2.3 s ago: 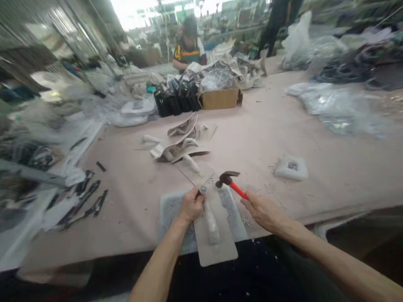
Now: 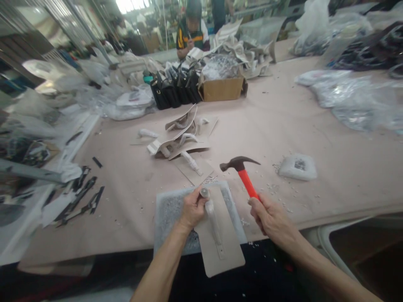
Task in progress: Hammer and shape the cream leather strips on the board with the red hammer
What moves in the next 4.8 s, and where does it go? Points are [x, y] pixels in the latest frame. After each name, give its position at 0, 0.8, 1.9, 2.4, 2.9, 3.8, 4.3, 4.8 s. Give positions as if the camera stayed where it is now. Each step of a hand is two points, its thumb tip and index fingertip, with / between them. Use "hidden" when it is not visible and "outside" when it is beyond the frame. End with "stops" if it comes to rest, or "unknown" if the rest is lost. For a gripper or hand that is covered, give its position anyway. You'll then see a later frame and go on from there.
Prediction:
red-handled claw hammer: [250, 188] [239, 194] [266, 190] [266, 190] [266, 190] [262, 190] [267, 205] [261, 198]
white-wrapped metal hole punch: [204, 194] [206, 191] hidden hidden [177, 189] [202, 185] [207, 190] [207, 188]
cream leather panel with handle: [192, 165] [192, 165] [192, 165] [207, 184] [223, 204] [221, 228] stops
right hand: [249, 197]/[253, 209] [247, 208]/[252, 214] unknown

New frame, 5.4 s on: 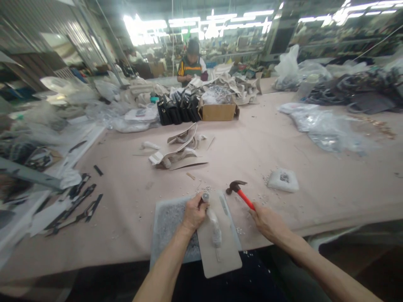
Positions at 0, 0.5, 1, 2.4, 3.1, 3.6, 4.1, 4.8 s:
red-handled claw hammer: [247, 200] [258, 207] [258, 207] [266, 157] [245, 200] stops
white-wrapped metal hole punch: [205, 198] [190, 187] [199, 189] [203, 196] [204, 194] hidden hidden [154, 139]
cream leather panel with handle: [218, 237] [207, 233] [214, 233] [214, 233] [215, 232] hidden hidden hidden
left hand: [206, 204]/[209, 198] [194, 187]/[192, 187] [204, 193]/[202, 190] [205, 203]/[207, 198] [207, 201]/[207, 199] unknown
right hand: [250, 208]/[250, 208] [214, 227]/[211, 224] [202, 224]/[209, 210] [247, 185]/[247, 193] [224, 210]/[226, 200] unknown

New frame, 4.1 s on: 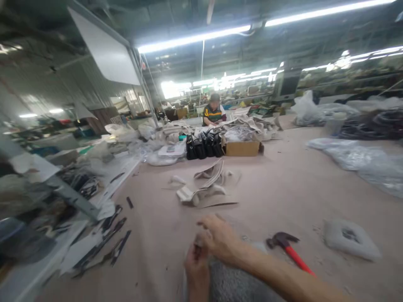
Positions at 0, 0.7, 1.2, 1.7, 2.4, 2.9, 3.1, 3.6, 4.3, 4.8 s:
red-handled claw hammer: [296, 257] [296, 257] [296, 257] [296, 257] [296, 257] [296, 257] [296, 257] [296, 257] [306, 274] [304, 278]
white-wrapped metal hole punch: hidden [179, 174] [198, 191] [179, 199] [205, 266] [173, 276] [176, 266] [224, 249] [224, 254] [228, 259]
cream leather panel with handle: [192, 195] [192, 195] [192, 195] [192, 195] [193, 220] [204, 212] [251, 289] outside outside outside
cream leather panel with handle: hidden [211, 181] [229, 204] [235, 212] [245, 208] stops
stack of cream leather panels: [210, 173] [205, 172] [224, 191] [225, 197] [226, 201] stops
right hand: [198, 235]/[194, 227] [210, 169]/[207, 167] [230, 191]/[227, 193] [240, 188]/[239, 191] [172, 234]/[184, 218] [207, 215]/[209, 219] [267, 299]/outside outside [322, 300]/outside [299, 285]/[306, 297]

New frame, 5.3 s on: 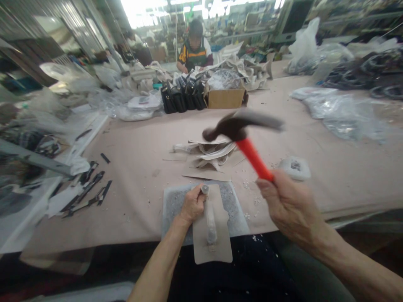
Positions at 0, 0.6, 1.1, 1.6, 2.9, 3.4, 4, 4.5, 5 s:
red-handled claw hammer: [255, 159] [256, 192] [262, 203] [262, 203] [273, 150] [257, 190] [280, 201] stops
white-wrapped metal hole punch: [205, 190] [205, 192] [181, 174] [207, 180] [213, 188] [214, 189] [192, 184] [195, 189] [193, 188]
cream leather panel with handle: [211, 224] [211, 224] [213, 215] [223, 225] [231, 222] [231, 222] [228, 219] hidden hidden
left hand: [205, 194]/[208, 190] [205, 195]/[208, 191] [187, 175]/[185, 174] [213, 184]/[212, 182] [214, 192]/[216, 189] [215, 193]/[216, 188] [197, 184]/[196, 184] [198, 189]/[197, 187] [198, 189]/[195, 186]
right hand: [256, 184]/[260, 193] [261, 200]/[262, 201] [218, 211]/[213, 211] [215, 210]/[220, 193] [266, 174]/[272, 184] [261, 201]/[264, 206] [228, 193]/[223, 188] [211, 172]/[210, 170] [218, 162]/[216, 161]

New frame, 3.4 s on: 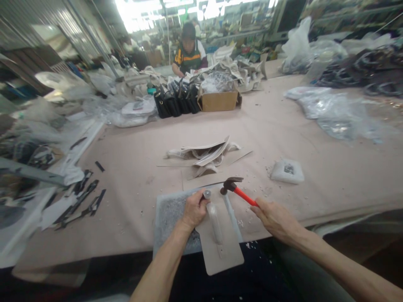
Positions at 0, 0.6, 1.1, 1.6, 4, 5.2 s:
red-handled claw hammer: [246, 197] [256, 217] [256, 217] [256, 217] [247, 193] [264, 206]
white-wrapped metal hole punch: [207, 195] [184, 190] [187, 195] [185, 195] [209, 190] [203, 181]
cream leather panel with handle: [205, 175] [205, 175] [202, 175] [204, 173] [218, 228] [222, 229]
left hand: [207, 199]/[209, 193] [188, 190]/[188, 190] [190, 195]/[190, 193] [190, 195]/[188, 192] [209, 195]/[213, 190] [208, 185]/[206, 180]
right hand: [253, 206]/[256, 211] [218, 200]/[214, 194] [202, 178]/[202, 176] [208, 168]/[208, 166] [249, 199]/[251, 198] [213, 211]/[220, 197]

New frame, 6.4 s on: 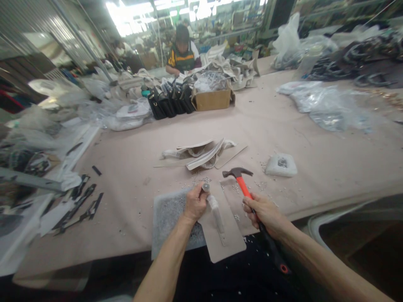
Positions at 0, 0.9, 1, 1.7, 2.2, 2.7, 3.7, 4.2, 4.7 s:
red-handled claw hammer: [249, 198] [247, 190] [247, 189] [245, 172] [245, 172] [245, 172] [245, 172] [254, 198] [222, 198]
white-wrapped metal hole punch: [205, 187] [206, 187] [206, 188] [195, 189] [187, 190] [176, 192] [194, 189] [197, 191] [198, 193]
cream leather panel with handle: [205, 156] [205, 156] [205, 156] [205, 156] [206, 157] [208, 168] [210, 228] stops

